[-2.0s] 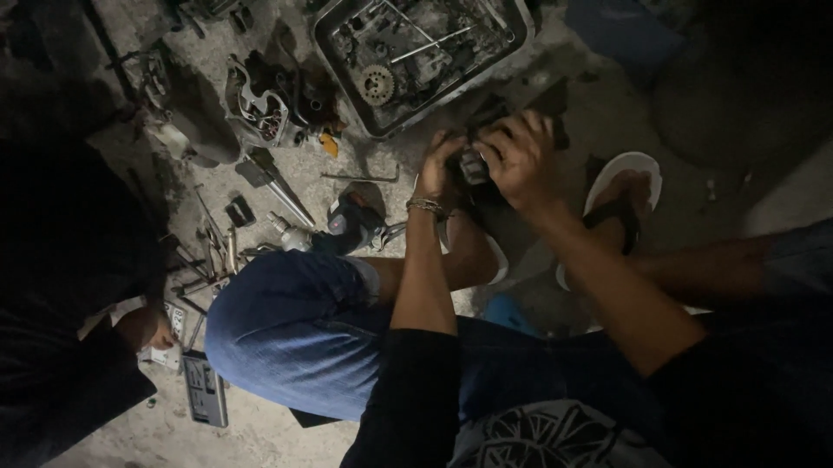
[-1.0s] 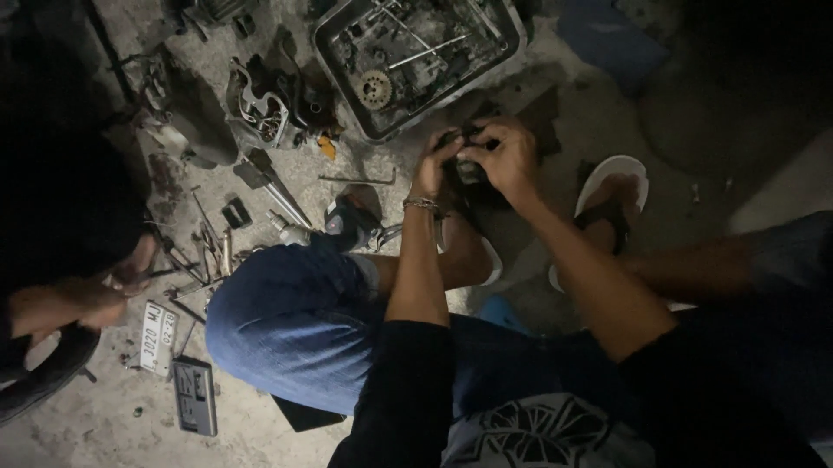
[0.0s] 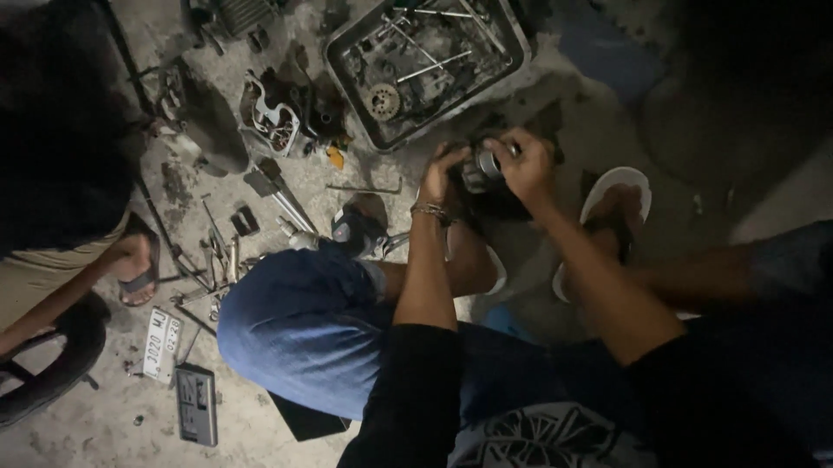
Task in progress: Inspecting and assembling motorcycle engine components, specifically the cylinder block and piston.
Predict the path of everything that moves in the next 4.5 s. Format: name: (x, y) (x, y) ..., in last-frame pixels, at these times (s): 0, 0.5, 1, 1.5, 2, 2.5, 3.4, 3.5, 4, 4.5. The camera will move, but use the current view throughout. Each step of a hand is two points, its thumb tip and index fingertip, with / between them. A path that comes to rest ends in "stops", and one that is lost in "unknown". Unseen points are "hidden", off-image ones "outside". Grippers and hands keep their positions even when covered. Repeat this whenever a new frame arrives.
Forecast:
left hand: (461, 145)/(454, 140) (468, 147)/(458, 139) (464, 148)/(461, 138) (445, 155)/(455, 147) (446, 144)/(455, 141) (446, 145)/(454, 143) (478, 142)/(470, 138) (483, 143)/(474, 139) (498, 165)/(479, 146) (497, 168)/(471, 143)
right hand: (488, 148)/(498, 152) (511, 115)/(520, 121) (475, 144)/(474, 135) (495, 124)/(499, 116) (504, 133)/(500, 124) (491, 134)/(481, 122) (498, 172)/(499, 165) (498, 174)/(498, 166) (493, 175)/(494, 171) (490, 181)/(487, 173)

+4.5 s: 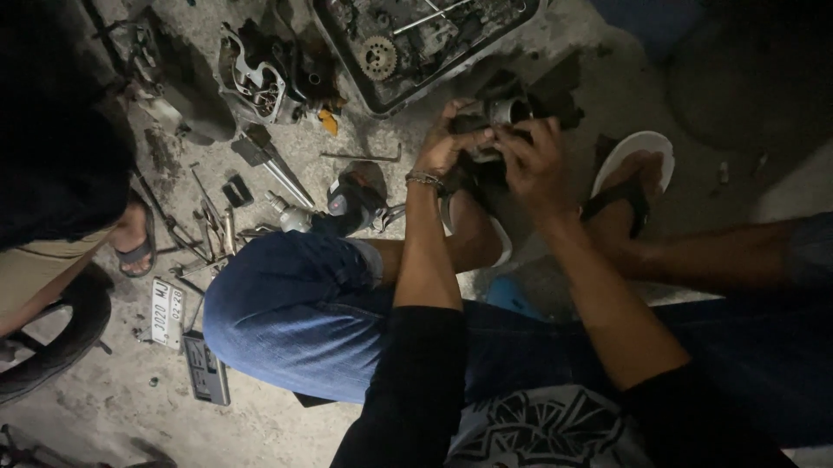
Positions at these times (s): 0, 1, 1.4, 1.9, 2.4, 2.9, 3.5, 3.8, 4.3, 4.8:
engine cylinder block: (497, 125) (485, 139) (486, 147) (482, 150) (479, 147) (482, 132) (468, 123) (470, 123) (466, 135) (469, 129)
left hand: (504, 129)/(474, 101) (479, 150)/(474, 124) (478, 139)/(449, 108) (463, 142)/(440, 113) (461, 142)/(439, 105) (462, 116)/(437, 85) (452, 103)/(440, 73) (454, 99)/(445, 76) stops
right hand: (497, 145)/(494, 137) (485, 148)/(483, 139) (470, 159)/(474, 153) (466, 159)/(478, 157) (466, 154)/(466, 141) (471, 119)/(479, 107) (458, 125)/(458, 119) (459, 120)/(458, 114) (453, 114)/(458, 115) (462, 116)/(466, 111)

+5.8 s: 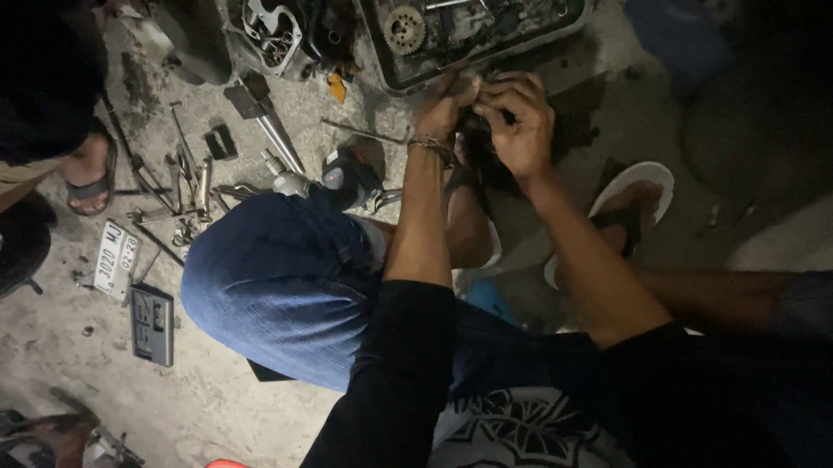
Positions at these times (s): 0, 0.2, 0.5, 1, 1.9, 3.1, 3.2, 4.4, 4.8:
engine cylinder block: (487, 117) (485, 115) (487, 115) (481, 107) (495, 96) (496, 109) (495, 109) (497, 127) (503, 131)
left hand: (477, 88)/(465, 69) (474, 88)/(466, 66) (476, 78)/(464, 68) (476, 76)/(462, 67) (478, 72)/(466, 60) (488, 88)/(476, 67) (485, 90)/(471, 73) (494, 118)/(485, 108) (496, 117)/(489, 106)
right hand: (480, 106)/(486, 107) (475, 108)/(484, 108) (479, 99)/(487, 99) (477, 89)/(488, 93) (508, 56)/(518, 43) (508, 70)/(518, 60) (504, 72)/(513, 62) (516, 102)/(531, 95) (524, 107)/(537, 111)

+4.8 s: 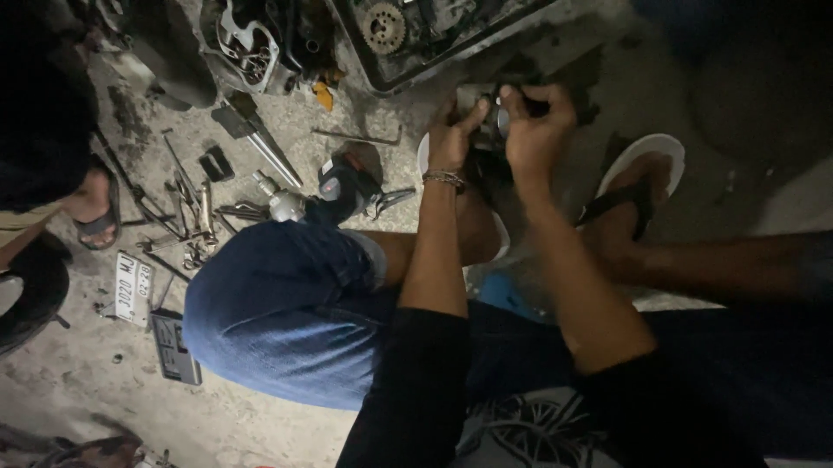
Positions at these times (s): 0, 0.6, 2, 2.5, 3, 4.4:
engine cylinder block: (491, 120) (490, 124) (498, 125) (500, 120) (491, 116) (475, 97)
left hand: (482, 106)/(474, 94) (469, 107)/(462, 96) (470, 107)/(457, 89) (470, 102)/(464, 90) (445, 98)/(442, 83) (396, 57)/(401, 52)
right hand: (509, 94)/(523, 96) (501, 110)/(512, 105) (494, 107)/(500, 96) (493, 92)/(490, 86) (492, 64)/(488, 59) (541, 97)/(541, 103)

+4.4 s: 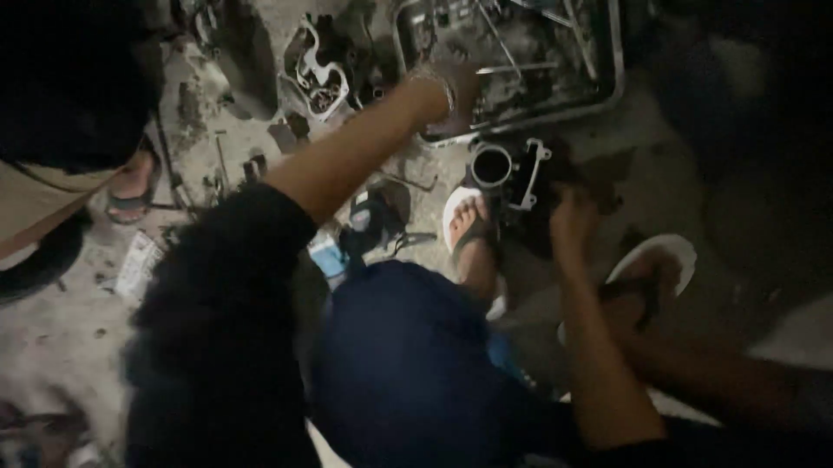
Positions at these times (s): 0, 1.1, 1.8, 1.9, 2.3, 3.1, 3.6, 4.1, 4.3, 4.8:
engine cylinder block: (505, 172) (529, 184) (529, 179) (529, 186) (545, 180) (568, 180) (565, 184) stops
left hand: (451, 122)/(455, 118) (484, 172)/(486, 166) (485, 180)/(498, 147) (487, 184)/(497, 152) (514, 209)/(505, 193) (513, 204)/(520, 186) (525, 216)/(524, 191) (521, 217)/(507, 195) (518, 218)/(506, 194) (514, 215)/(506, 198)
right hand: (564, 189)/(562, 193) (568, 177)/(594, 174) (495, 212)/(502, 204) (502, 213)/(504, 206) (537, 219)/(537, 215) (522, 218)/(530, 213) (528, 221)/(533, 217) (524, 216)/(529, 213) (526, 216)/(528, 213) (522, 222)/(525, 219)

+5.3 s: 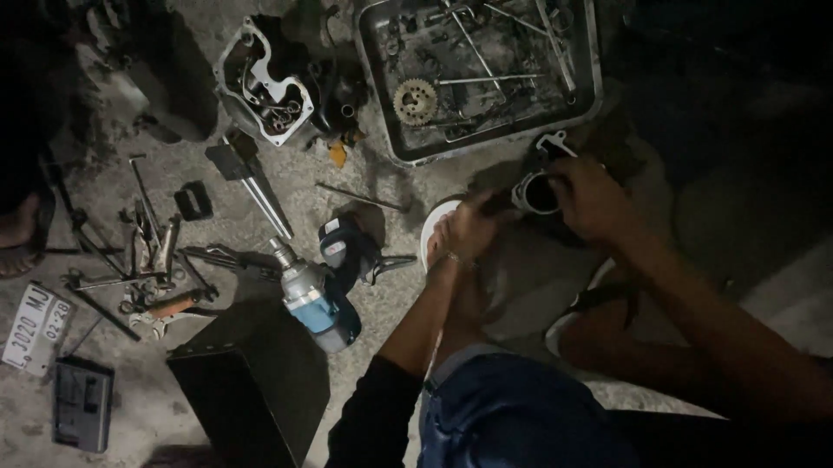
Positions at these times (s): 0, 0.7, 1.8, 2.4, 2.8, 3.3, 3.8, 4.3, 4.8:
engine cylinder block: (547, 185) (566, 189) (562, 191) (562, 184) (561, 181) (559, 183) (561, 185) stops
left hand: (516, 212)/(504, 191) (525, 195)/(521, 174) (526, 190)/(510, 179) (522, 187)/(504, 178) (519, 190)/(512, 194) (523, 190)/(510, 191) (525, 191)/(518, 185) (522, 186)/(516, 186) (528, 184)/(517, 191)
right hand: (553, 180)/(554, 174) (537, 200)/(546, 194) (530, 203)/(535, 195) (531, 197)/(536, 179) (529, 188)/(530, 170) (534, 190)/(530, 172) (532, 201)/(540, 177) (531, 199)/(535, 173) (531, 194)/(528, 178)

